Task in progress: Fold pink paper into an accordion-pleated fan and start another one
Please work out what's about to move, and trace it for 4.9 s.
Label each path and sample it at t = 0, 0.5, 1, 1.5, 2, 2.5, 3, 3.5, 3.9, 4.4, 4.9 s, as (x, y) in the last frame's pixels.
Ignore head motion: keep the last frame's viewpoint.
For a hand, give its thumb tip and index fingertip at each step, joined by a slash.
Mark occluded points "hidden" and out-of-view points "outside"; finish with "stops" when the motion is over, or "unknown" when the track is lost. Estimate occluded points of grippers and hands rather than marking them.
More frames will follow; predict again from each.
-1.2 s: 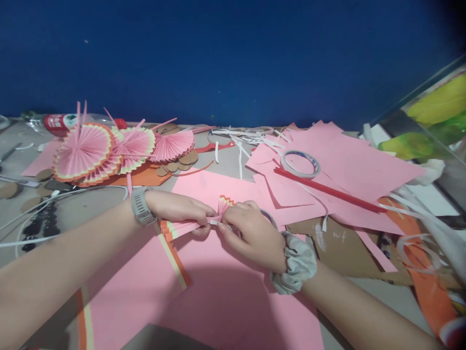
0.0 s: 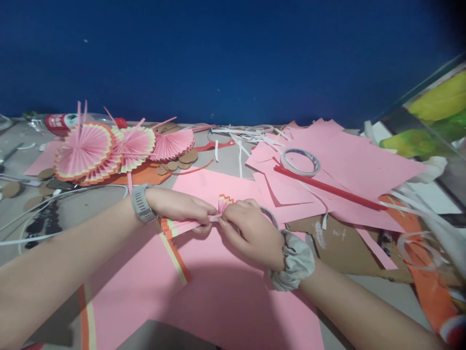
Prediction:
accordion-pleated pink paper with orange and yellow ends: (204, 221) (205, 220) (205, 220) (206, 219) (207, 219) (208, 221) (208, 224) (212, 227) (213, 226) (211, 221) (206, 216)
left hand: (210, 226)/(205, 231) (215, 225)/(206, 232) (209, 225)/(201, 232) (213, 222)/(201, 227) (217, 220)/(203, 231) (216, 222)/(205, 234) (215, 224)/(207, 241) (216, 225)/(215, 235) (215, 230)/(214, 236) (212, 223)/(206, 232) (203, 222)/(201, 228)
right hand: (222, 221)/(228, 231) (223, 221)/(229, 230) (223, 221)/(229, 230) (223, 221)/(229, 228) (223, 221)/(228, 228) (223, 221)/(228, 228) (225, 222)/(230, 225) (229, 218)/(234, 221) (226, 221)/(231, 221) (229, 218)/(224, 216) (245, 199)/(236, 188)

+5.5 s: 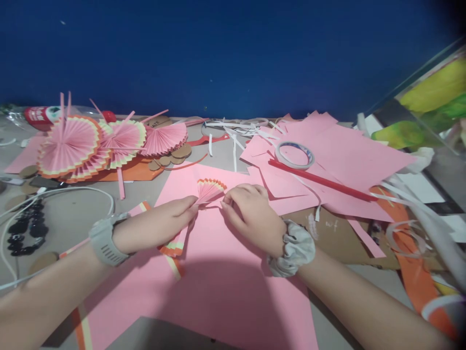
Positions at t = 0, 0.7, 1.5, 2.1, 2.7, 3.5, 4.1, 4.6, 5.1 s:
accordion-pleated pink paper with orange and yellow ends: (194, 210) (191, 221) (191, 222) (189, 223) (186, 226) (192, 223) (192, 228) (178, 244) (178, 242)
thin roll of double-sided tape: (246, 202) hidden hidden hidden hidden (245, 199) (252, 195) (248, 197) (245, 199)
left hand: (198, 207)/(194, 221) (204, 215)/(212, 230) (204, 215)/(213, 234) (203, 215)/(219, 228) (201, 218)/(215, 233) (210, 214)/(210, 226) (207, 218)/(213, 230) (204, 221)/(202, 241) (212, 213)/(212, 219)
right hand: (226, 203)/(227, 209) (224, 199)/(231, 204) (222, 198)/(230, 203) (222, 198)/(229, 204) (222, 198)/(226, 202) (222, 203)/(224, 207) (223, 201)/(226, 206) (218, 205)/(222, 210) (218, 209)/(219, 196)

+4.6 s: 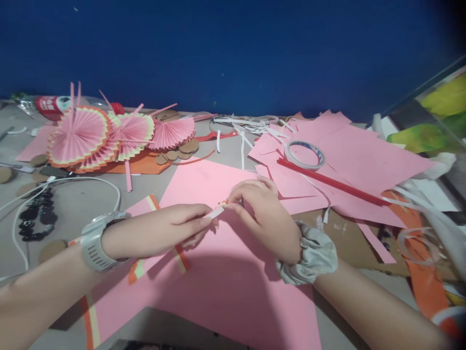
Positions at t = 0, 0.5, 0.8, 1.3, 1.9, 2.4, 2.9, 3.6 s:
accordion-pleated pink paper with orange and yellow ends: (186, 238) (186, 236) (184, 236) (184, 237) (173, 251) (181, 241) (172, 231) (180, 253)
thin roll of double-sided tape: (258, 194) (255, 197) hidden hidden hidden (251, 191) (246, 188) (242, 196)
left hand: (214, 217)/(209, 236) (221, 209)/(219, 215) (218, 209)/(220, 213) (218, 212)/(223, 215) (220, 219)/(214, 239) (224, 202)/(226, 220) (218, 192)/(221, 211) (215, 199)/(222, 214)
right hand: (227, 202)/(230, 207) (227, 205)/(228, 192) (228, 204)/(230, 208) (230, 203)/(232, 210) (226, 210)/(227, 215) (233, 199)/(233, 203) (235, 180)/(222, 186) (234, 199)/(234, 201)

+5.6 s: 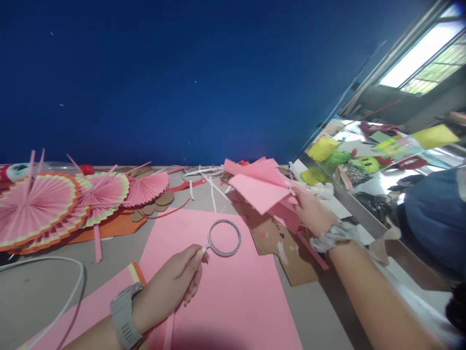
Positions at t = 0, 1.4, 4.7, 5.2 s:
accordion-pleated pink paper with orange and yellow ends: (172, 316) (161, 332) (202, 256) (203, 255)
stack of pink paper sheets: (266, 190) (254, 194) stops
plain pink pleated fan: (146, 188) (139, 181) (166, 182) (166, 182)
right hand: (289, 200)/(287, 192) (144, 183)/(142, 173) unknown

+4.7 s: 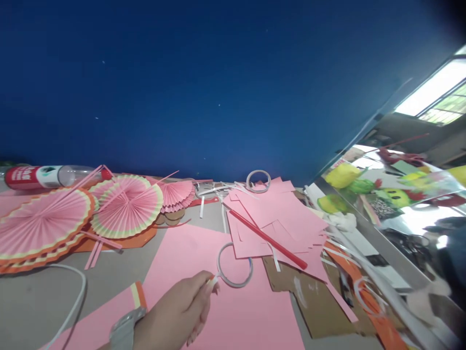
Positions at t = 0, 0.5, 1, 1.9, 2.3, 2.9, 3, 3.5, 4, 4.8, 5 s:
accordion-pleated pink paper with orange and yellow ends: (211, 285) (212, 284) (210, 285) (161, 349) outside outside outside (170, 346) stops
left hand: (213, 277)/(218, 295) (213, 278)/(218, 298) (213, 280)/(220, 298) (205, 264)/(210, 287) (209, 275)/(209, 297) (209, 283)/(213, 292) (209, 284)/(210, 295) (211, 278)/(206, 304) stops

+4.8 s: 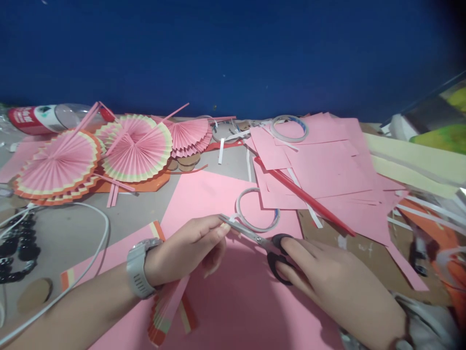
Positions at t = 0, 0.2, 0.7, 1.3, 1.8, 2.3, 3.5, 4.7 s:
accordion-pleated pink paper with orange and yellow ends: (178, 284) (178, 285) (179, 283) (182, 284) (182, 282) (177, 274) (184, 277) (181, 281)
thin roll of double-sided tape: (258, 210) (258, 210) (258, 210) (258, 210) (253, 207) (263, 220) (265, 223) (255, 221)
black-handled scissors: (264, 243) (263, 243) (263, 240) (251, 263) (294, 231) (294, 217) (302, 206) (287, 212)
left hand: (228, 224)/(223, 252) (228, 226)/(221, 254) (230, 225)/(227, 250) (231, 224)/(236, 237) (230, 223)/(241, 233) (215, 206)/(217, 230) (220, 211)/(227, 229) (217, 213)/(227, 228)
right hand: (283, 254)/(285, 259) (279, 255)/(282, 257) (282, 254)/(282, 256) (276, 284)/(267, 274) (280, 241)/(273, 237) (281, 228)/(280, 225) (328, 223)/(314, 209) (239, 250)/(241, 243)

